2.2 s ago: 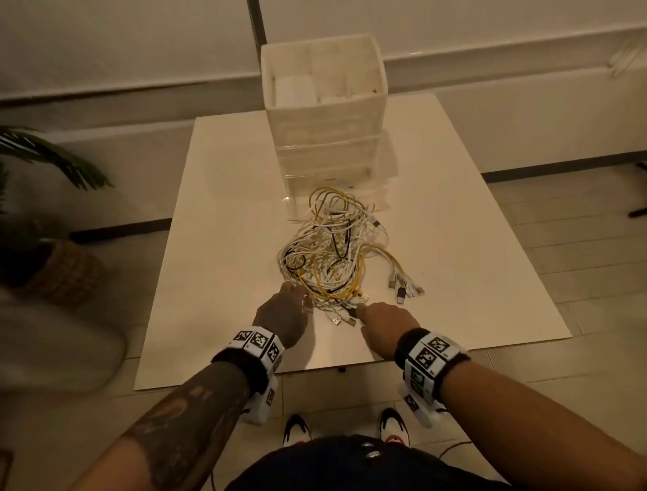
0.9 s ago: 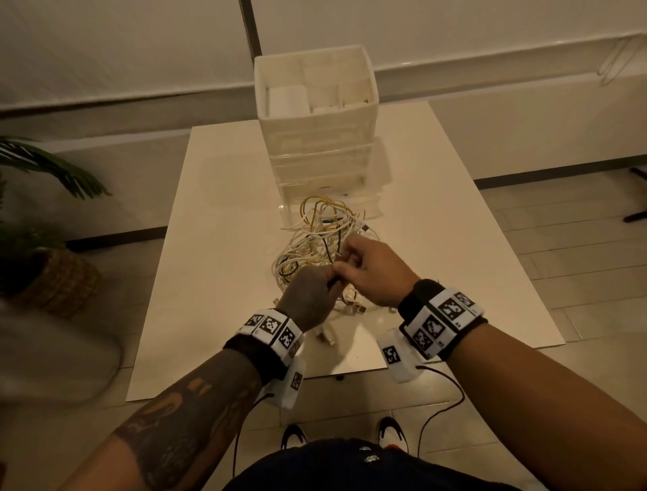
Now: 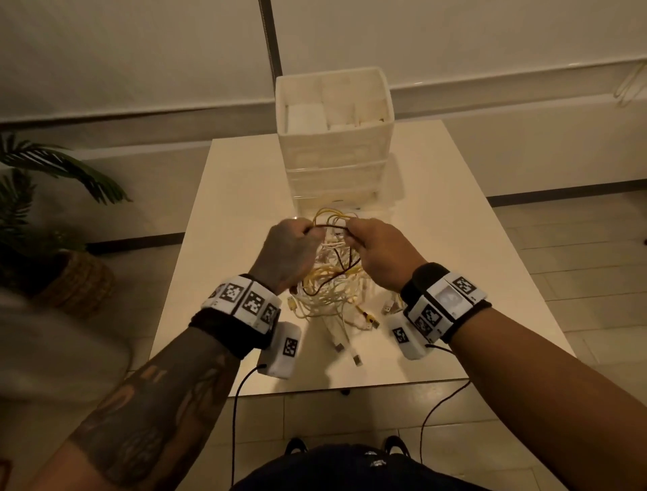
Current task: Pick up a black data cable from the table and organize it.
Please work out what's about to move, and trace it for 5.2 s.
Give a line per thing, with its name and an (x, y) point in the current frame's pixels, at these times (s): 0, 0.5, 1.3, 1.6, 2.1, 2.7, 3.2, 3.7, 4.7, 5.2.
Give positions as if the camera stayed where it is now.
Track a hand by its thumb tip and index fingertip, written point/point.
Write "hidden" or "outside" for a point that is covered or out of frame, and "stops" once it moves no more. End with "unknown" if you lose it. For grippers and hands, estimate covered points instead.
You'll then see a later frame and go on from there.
black data cable: (333, 229) (319, 224) (316, 232) (298, 227) (298, 241) (315, 223) (284, 214) (301, 223) (303, 213) (312, 222)
left hand: (320, 227)/(314, 248) (333, 220)/(334, 244) (333, 235)/(329, 260) (310, 209)/(315, 235) (302, 228)/(302, 251) (324, 218)/(326, 241) (283, 204)/(290, 224) (298, 222)/(298, 237) (302, 219)/(312, 236) (326, 218)/(340, 230)
right hand: (346, 237)/(351, 246) (333, 218)/(328, 210) (335, 226)/(326, 232) (331, 255)/(325, 260) (344, 231)/(342, 240) (327, 256)/(320, 256) (330, 249)/(323, 248) (341, 224)/(340, 231) (340, 241)/(339, 246) (330, 213)/(323, 229)

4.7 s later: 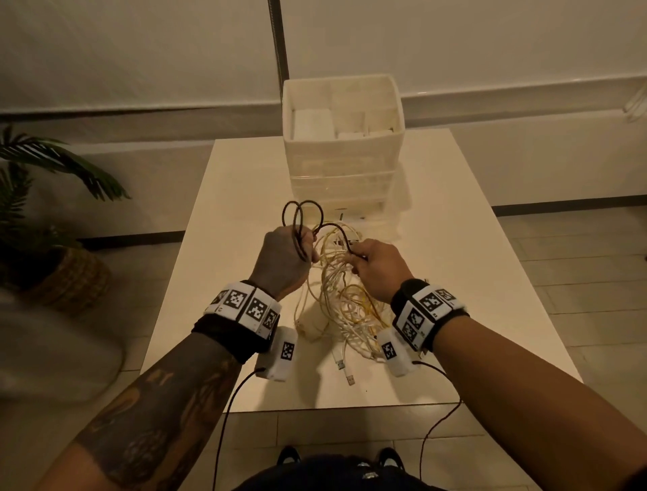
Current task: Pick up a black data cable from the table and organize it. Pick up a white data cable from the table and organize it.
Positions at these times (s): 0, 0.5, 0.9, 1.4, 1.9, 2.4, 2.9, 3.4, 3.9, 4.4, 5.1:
black data cable: (307, 225) (317, 235) (315, 224) (294, 213) (302, 220) (304, 223) (319, 226) (315, 251) (317, 276) (295, 238) (317, 329)
left hand: (306, 232)/(316, 250) (332, 233)/(345, 246) (322, 225)/(338, 231) (301, 212)/(324, 214) (303, 211)/(320, 217) (312, 219)/(327, 227) (307, 204)/(298, 193) (306, 231)/(320, 224) (316, 250)/(322, 260) (289, 229)/(323, 196) (277, 170)/(283, 215)
right hand: (345, 255)/(343, 260) (335, 227)/(328, 243) (334, 264)/(328, 259) (327, 272)/(321, 265) (349, 224)/(345, 232) (356, 219)/(352, 228) (323, 343)/(334, 353) (368, 296)/(369, 305) (292, 243)/(308, 227) (356, 221)/(344, 233) (309, 324)/(330, 319)

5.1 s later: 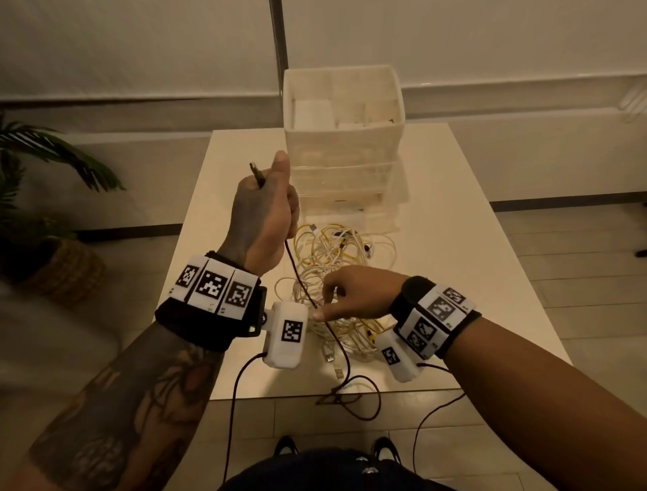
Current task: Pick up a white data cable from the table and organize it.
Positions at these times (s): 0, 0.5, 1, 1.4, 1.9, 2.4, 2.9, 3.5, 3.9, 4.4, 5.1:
black data cable: (319, 312) (290, 317) (282, 328) (279, 329) (297, 315) (308, 316) (284, 299) (298, 313) (304, 322) (319, 374) (305, 363)
white data cable: hidden hidden hidden (331, 313) (342, 252) (316, 246) (318, 229) (329, 227) (318, 234) (324, 232) (315, 244)
left hand: (281, 155)/(286, 199) (332, 232)/(321, 267) (312, 228)/(306, 262) (307, 228)/(312, 270) (336, 232)/(342, 261) (316, 204)/(321, 233) (345, 264)/(330, 248) (332, 242)/(342, 257) (318, 219)/(318, 237) (334, 251)/(319, 262) (299, 229)/(310, 245)
right hand: (310, 310)/(330, 306) (357, 319)/(363, 321) (340, 372)/(330, 355) (327, 321)/(341, 329) (347, 216)/(345, 230) (324, 261)/(327, 246) (335, 252)/(336, 259) (336, 227)/(340, 242) (316, 286)/(312, 289) (332, 219)/(335, 239) (335, 249)/(343, 267)

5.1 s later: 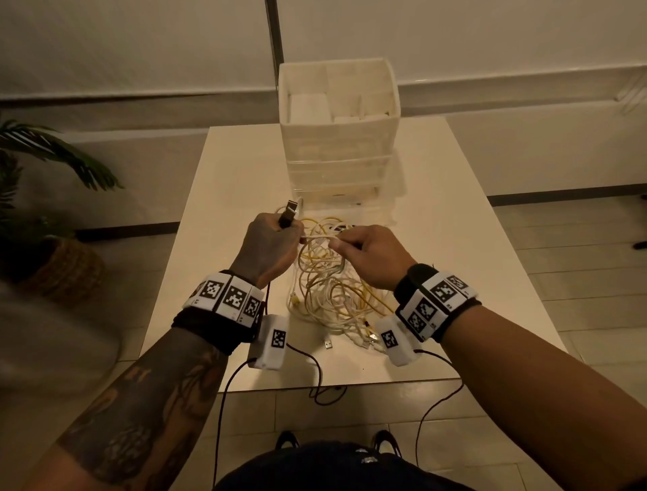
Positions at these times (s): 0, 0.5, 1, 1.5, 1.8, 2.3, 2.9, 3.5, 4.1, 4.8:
black data cable: (303, 353) (284, 300) (263, 283) (308, 362) (308, 346) (312, 343) (279, 304) (311, 351) (322, 392) (323, 394)
white data cable: (311, 236) (309, 221) (298, 211) (328, 205) (322, 215) (317, 216) (301, 225) (303, 226) (326, 230) (323, 231)
left hand: (296, 221)/(306, 237) (295, 213)/(308, 225) (274, 188)/(290, 198) (340, 237)/(334, 246) (320, 206)/(316, 225) (318, 226)/(317, 230) (294, 221)/(299, 227) (287, 224)/(290, 228) (321, 239)/(316, 254) (331, 250)/(316, 252)
right hand: (332, 241)/(340, 259) (336, 229)/(339, 242) (371, 246)/(376, 260) (338, 212)/(341, 229) (325, 256)/(326, 263) (340, 255)/(342, 262) (343, 246)/(351, 259) (363, 248)/(369, 257) (351, 224)/(353, 239) (347, 240)/(354, 246)

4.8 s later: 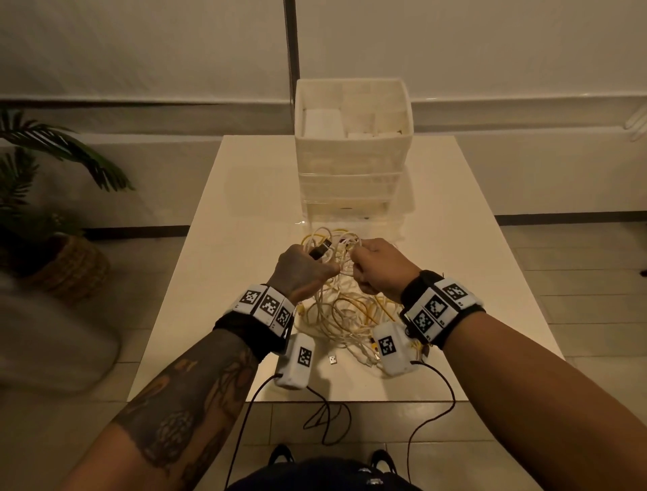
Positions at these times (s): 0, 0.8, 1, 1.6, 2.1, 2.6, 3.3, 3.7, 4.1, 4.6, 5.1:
black data cable: (326, 410) (327, 408) (329, 405) (338, 414) (340, 412) (316, 365) (309, 359) (307, 366) (304, 378) stops
white data cable: (334, 245) (332, 240) (331, 236) (340, 231) (343, 238) (323, 229) (317, 340) (320, 342) (323, 357) stops
left hand: (340, 264)/(325, 265) (336, 256)/(322, 261) (331, 237)/(308, 251) (351, 265)/(338, 266) (347, 281)/(329, 266) (301, 238)/(294, 239) (293, 218)/(294, 221) (304, 216)/(296, 235) (303, 233)/(292, 254) (296, 233)/(289, 257) (309, 239)/(299, 253)
right hand: (357, 255)/(364, 261) (366, 253)/(368, 255) (365, 258)/(381, 252) (357, 233)/(365, 238) (358, 230)/(366, 232) (373, 207)/(366, 210) (322, 361)/(321, 360) (353, 281)/(352, 288) (329, 341)/(336, 347) (332, 348)/(326, 341) (332, 347)/(330, 344)

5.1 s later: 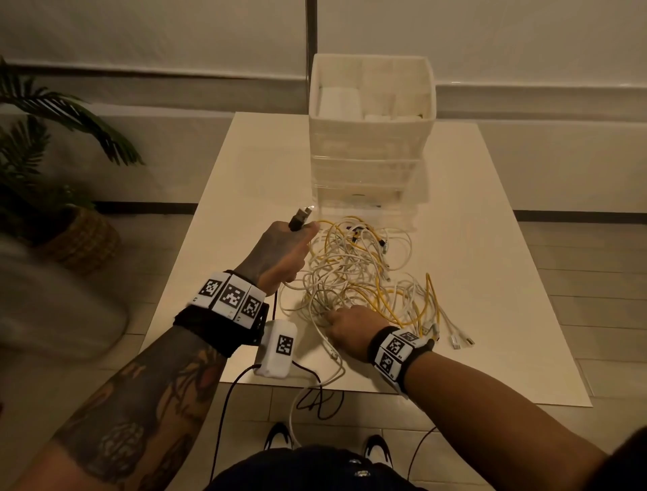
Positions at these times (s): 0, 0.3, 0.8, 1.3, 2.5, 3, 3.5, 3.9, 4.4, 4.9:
black data cable: (306, 370) (304, 371) (300, 367) (305, 365) (325, 360) (320, 371) (320, 349) (316, 358) (321, 377) (327, 387)
white data cable: (328, 346) (324, 349) (326, 344) (328, 338) (339, 340) (334, 337) (341, 337) (345, 343) (346, 349) (347, 359)
white data cable: (334, 316) (330, 313) (337, 283) (352, 240) (334, 250) (357, 223) (342, 244) (355, 240) (366, 230) (363, 229)
tangle of white and yellow cables: (356, 275) (356, 275) (356, 275) (352, 277) (360, 270) (361, 268) (359, 256) (362, 259) (375, 263) (374, 272)
left hand: (317, 225)/(306, 240) (313, 228)/(300, 241) (301, 213)/(295, 240) (308, 211)/(326, 235) (319, 184)/(321, 217) (345, 220)/(340, 255) (307, 179)/(309, 214) (346, 201)/(342, 229) (356, 215)/(347, 241) (381, 228)/(362, 236)
right hand: (335, 335)/(334, 333) (332, 342)/(324, 331) (339, 282)/(339, 285) (351, 218)/(363, 232) (347, 261)/(352, 271) (363, 235)/(370, 252) (374, 231)/(392, 255) (377, 245)/(381, 260) (379, 242)/(382, 256) (371, 256)/(358, 265)

